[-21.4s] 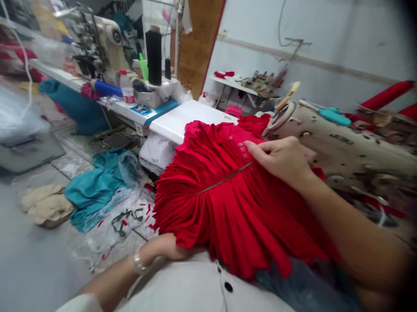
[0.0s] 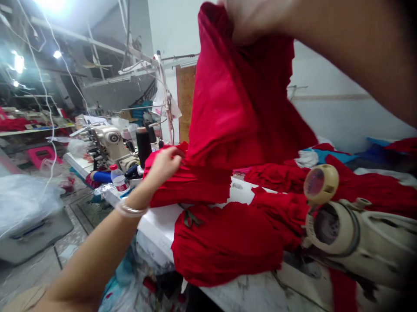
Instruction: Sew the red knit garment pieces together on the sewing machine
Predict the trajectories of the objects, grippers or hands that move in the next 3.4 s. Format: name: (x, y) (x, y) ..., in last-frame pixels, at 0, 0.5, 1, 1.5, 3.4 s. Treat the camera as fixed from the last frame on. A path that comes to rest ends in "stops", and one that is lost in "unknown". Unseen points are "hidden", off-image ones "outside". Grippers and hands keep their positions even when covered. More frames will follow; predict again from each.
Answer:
small batch of red fabric pieces: hidden hidden (207, 216) (243, 246) hidden

